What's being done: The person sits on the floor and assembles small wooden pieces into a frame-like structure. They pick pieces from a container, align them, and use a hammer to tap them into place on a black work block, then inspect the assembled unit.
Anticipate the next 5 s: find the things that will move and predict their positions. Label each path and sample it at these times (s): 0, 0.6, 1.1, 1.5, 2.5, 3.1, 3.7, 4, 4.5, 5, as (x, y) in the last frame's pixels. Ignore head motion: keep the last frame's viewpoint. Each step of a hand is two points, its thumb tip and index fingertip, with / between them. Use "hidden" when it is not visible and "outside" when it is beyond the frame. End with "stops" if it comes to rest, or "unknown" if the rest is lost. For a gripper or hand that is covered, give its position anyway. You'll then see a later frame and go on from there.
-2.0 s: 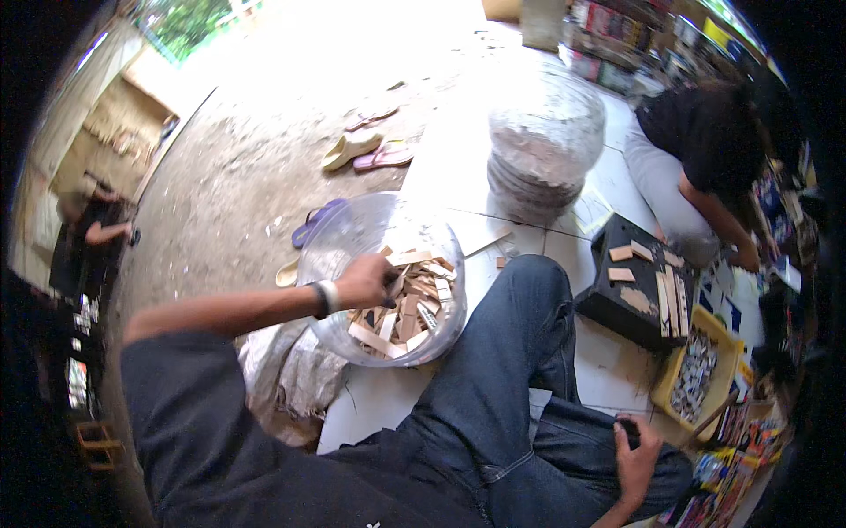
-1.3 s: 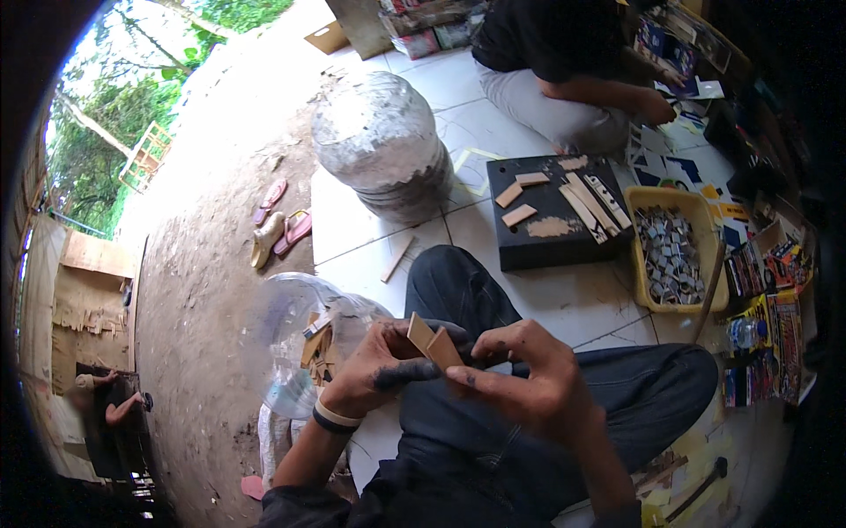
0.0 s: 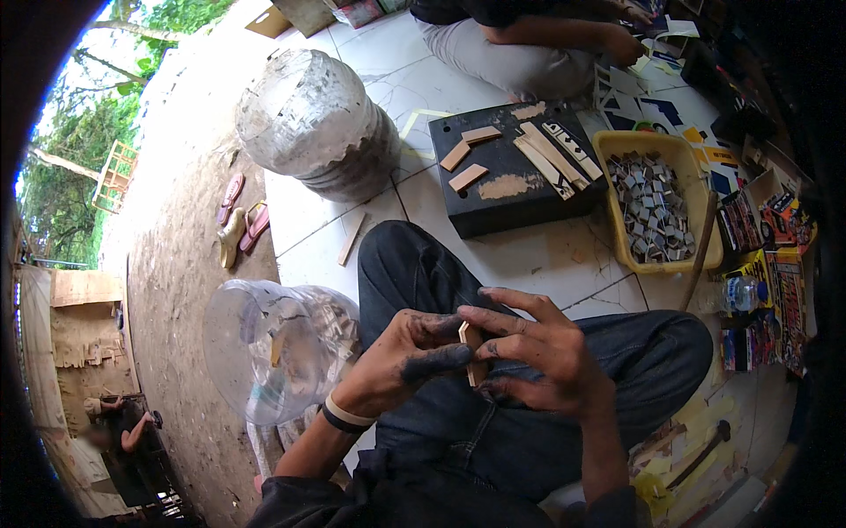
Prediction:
small stack of short wooden slats: (472, 351) (481, 350) (489, 339) (490, 296) (490, 152) stops
left hand: (464, 357)/(486, 336) (466, 338)/(484, 319) (476, 326)/(492, 306) (484, 281)/(493, 268) (342, 218)/(338, 212) (315, 324)/(318, 301) (331, 324)/(327, 322) (321, 323)/(322, 325) (314, 331)/(310, 330) (235, 323)/(232, 316)
right hand: (488, 388)/(487, 355) (499, 381)/(495, 345) (505, 377)/(504, 332) (513, 334)/(516, 299) (563, 292)/(560, 272) (580, 284)/(577, 271) (570, 288)/(568, 279) (557, 298)/(556, 284) (544, 297)/(548, 287) (478, 325)/(476, 287)

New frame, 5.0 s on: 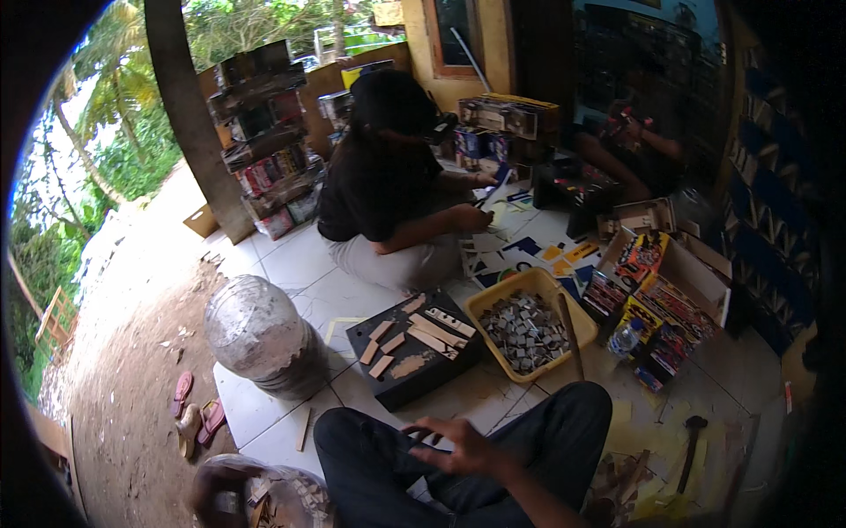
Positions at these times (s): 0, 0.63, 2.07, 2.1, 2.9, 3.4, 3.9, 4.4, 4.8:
small bunch of short wooden slats: hidden (421, 422) (451, 411) (452, 409) (438, 415) (427, 410) (421, 410) (425, 414) (428, 411)
left hand: (236, 479)/(235, 473) (427, 433)/(427, 421) (434, 426)/(438, 424) (432, 424)/(436, 423) (437, 424)/(433, 403) (420, 416)/(415, 398) (423, 418)/(421, 402) (423, 422)/(429, 416) (427, 426)/(429, 415)
right hand: (415, 455)/(405, 432) (437, 428)/(436, 414) (470, 401)/(475, 387) (473, 398)/(478, 384) (453, 414)/(446, 412) (451, 415)/(449, 405) (436, 427)/(441, 417) (438, 429)/(435, 417) (443, 424)/(438, 416)

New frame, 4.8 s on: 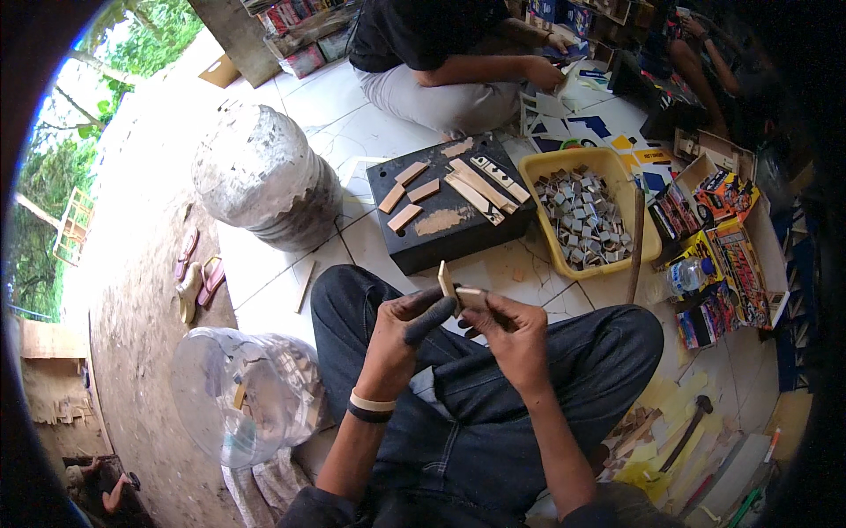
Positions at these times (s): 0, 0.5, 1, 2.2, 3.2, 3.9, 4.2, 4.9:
small bunch of short wooden slats: (453, 289) (460, 285) (451, 299) (470, 326) (522, 323) (457, 205) (448, 206) (451, 202)
left hand: (449, 311)/(454, 294) (458, 301)/(466, 290) (447, 316)/(454, 302) (460, 333)/(470, 314) (256, 369)/(243, 346) (251, 389)/(245, 391) (256, 393)/(248, 393) (260, 373)/(259, 367)
right hand: (469, 310)/(465, 298) (484, 307)/(486, 284) (457, 337)/(464, 296) (478, 353)/(480, 322) (516, 352)/(548, 317) (451, 227)/(459, 195) (444, 220)/(456, 197) (541, 196)/(540, 178)

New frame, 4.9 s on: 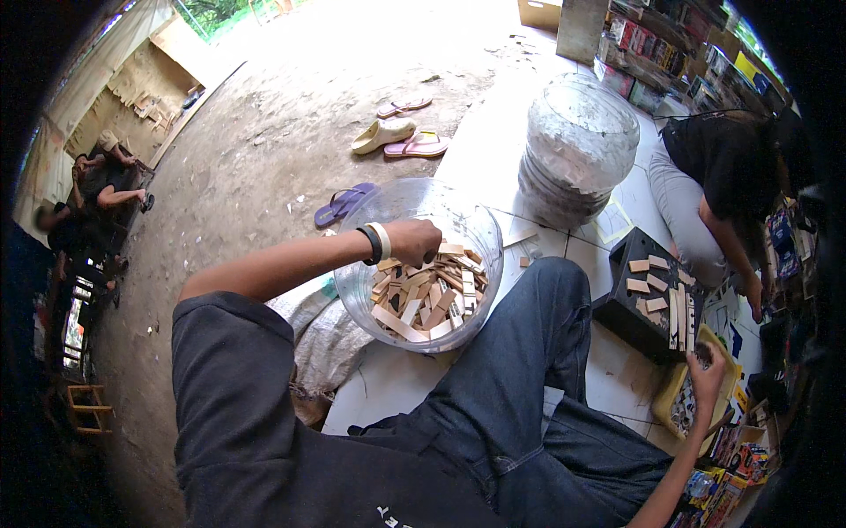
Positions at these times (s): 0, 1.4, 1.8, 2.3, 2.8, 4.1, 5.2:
pair of short wooden slats: hidden hidden hidden hidden hidden (427, 246) (482, 277)
left hand: (420, 261)/(421, 256) (451, 279)/(445, 265) (448, 274)/(444, 270) (454, 270)/(450, 266) (448, 270)/(447, 266) (413, 254)/(419, 231) (459, 283)/(471, 258)
right hand: (691, 355)/(699, 344) (675, 389)/(677, 385) (668, 392)/(671, 386) (661, 397)/(668, 386) (657, 397)/(664, 389) (452, 259)/(455, 246) (533, 287)/(537, 278)

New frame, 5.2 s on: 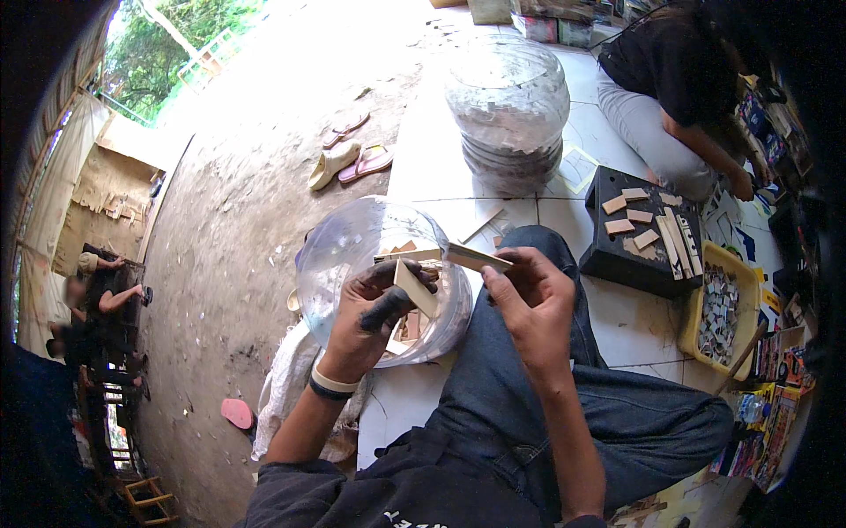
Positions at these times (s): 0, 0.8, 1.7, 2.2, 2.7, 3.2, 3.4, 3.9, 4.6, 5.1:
pair of short wooden slats: (430, 280) (462, 305) (501, 325) (592, 302) (645, 243) stops
long plain wooden strip: (677, 242) (677, 242) (677, 242) (677, 242) (677, 242) (677, 242) (672, 239) (701, 243) (628, 287) (618, 288)
left hand: (406, 294)/(415, 264) (464, 320)/(473, 289) (495, 351)/(507, 312) (594, 305)/(594, 294) (642, 251)/(644, 247) (640, 252)/(641, 249) (639, 250)/(645, 238) (649, 256)/(663, 233) (632, 289)/(629, 278) (617, 290)/(610, 289)
right hand: (486, 272)/(490, 261) (489, 341)/(506, 293) (511, 360)/(519, 322) (604, 343)/(625, 301) (691, 338)/(702, 329) (670, 299)/(680, 292) (666, 265)/(680, 261) (699, 267)/(711, 262) (629, 300)/(641, 294) (619, 304)/(627, 298)

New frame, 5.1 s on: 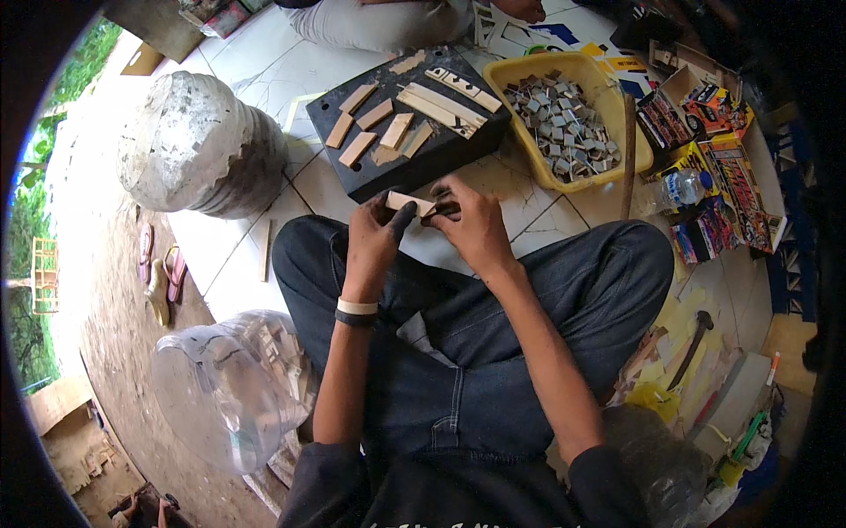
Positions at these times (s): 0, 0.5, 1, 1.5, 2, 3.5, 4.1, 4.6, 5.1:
left hand: (413, 204)/(411, 206) (410, 198)/(395, 185) (411, 216)/(410, 203) (411, 216)/(410, 201) (417, 216)/(413, 202) (383, 91)/(376, 90) (365, 81)/(369, 74) (368, 80)/(367, 68) (348, 77)/(343, 74)

